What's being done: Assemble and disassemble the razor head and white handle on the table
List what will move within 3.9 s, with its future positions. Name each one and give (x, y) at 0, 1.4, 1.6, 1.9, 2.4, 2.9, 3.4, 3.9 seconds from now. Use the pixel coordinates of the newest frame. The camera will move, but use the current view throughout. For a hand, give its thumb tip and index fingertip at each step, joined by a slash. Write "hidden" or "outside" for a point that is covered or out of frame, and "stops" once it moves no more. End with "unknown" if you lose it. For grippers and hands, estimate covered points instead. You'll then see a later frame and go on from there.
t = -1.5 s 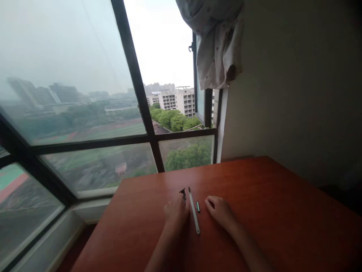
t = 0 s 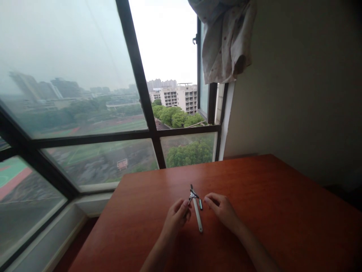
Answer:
metal razor handle: (189, 201) (189, 200) (185, 198) (186, 199) (186, 199) (185, 198) (182, 196) (182, 196)
razor blade cartridge: (195, 194) (206, 197) (214, 194) (237, 201) (240, 200) stops
left hand: (188, 201)/(191, 209) (192, 204)/(191, 206) (188, 201)/(189, 200) (188, 202)/(190, 200) (189, 202)/(190, 201) (187, 200)/(189, 201) stops
right hand: (206, 198)/(206, 207) (205, 205)/(203, 192) (214, 202)/(211, 191) (241, 206)/(233, 200) (245, 204)/(236, 198) (243, 200)/(237, 195) (196, 209)/(194, 207) (194, 218)/(188, 207)

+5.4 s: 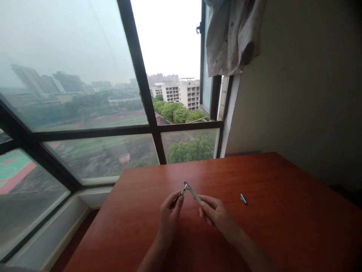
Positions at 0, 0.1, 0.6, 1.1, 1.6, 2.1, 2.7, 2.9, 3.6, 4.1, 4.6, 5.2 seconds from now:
white-handled brush: (199, 202) (198, 201) (200, 200) (202, 204) (198, 199) (201, 195) (202, 194) (202, 194) (202, 194) (202, 194) (206, 194) (205, 196)
left hand: (184, 199)/(185, 193) (182, 197)/(183, 192) (184, 198)/(186, 194) (182, 197)/(183, 193) (177, 193)/(178, 189) (179, 195)/(184, 192) (181, 195)/(185, 191) (180, 195)/(185, 192) (185, 196)/(187, 195) (186, 197)/(190, 199) (185, 197)/(189, 196) (184, 196)/(188, 196)
right hand: (200, 202)/(192, 197) (200, 203)/(193, 197) (202, 200)/(194, 197) (202, 200)/(194, 197) (200, 202)/(194, 197) (204, 198)/(198, 193) (204, 198)/(198, 193) (204, 199)/(198, 194) (203, 199)/(199, 193) (204, 199)/(200, 196) (209, 197)/(204, 193) (209, 197)/(204, 195)

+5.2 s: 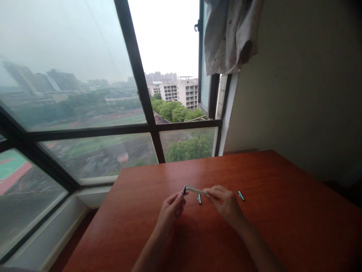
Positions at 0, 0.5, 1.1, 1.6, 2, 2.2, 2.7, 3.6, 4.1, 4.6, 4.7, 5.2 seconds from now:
right hand: (207, 195)/(203, 192) (207, 195)/(202, 194) (208, 195)/(202, 194) (206, 196)/(201, 194) (207, 193)/(202, 194) (208, 192)/(205, 194) (208, 192)/(207, 200) (208, 193)/(205, 199) (208, 194)/(204, 197) (208, 192)/(204, 194) stops

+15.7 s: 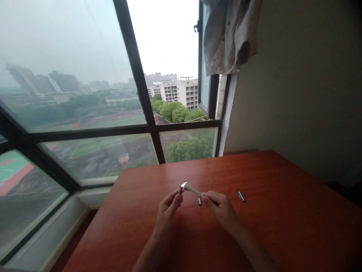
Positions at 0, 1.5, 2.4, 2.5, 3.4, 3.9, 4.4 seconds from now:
right hand: (203, 198)/(202, 206) (207, 195)/(203, 197) (207, 196)/(204, 198) (207, 196)/(204, 200) (208, 194)/(205, 195) stops

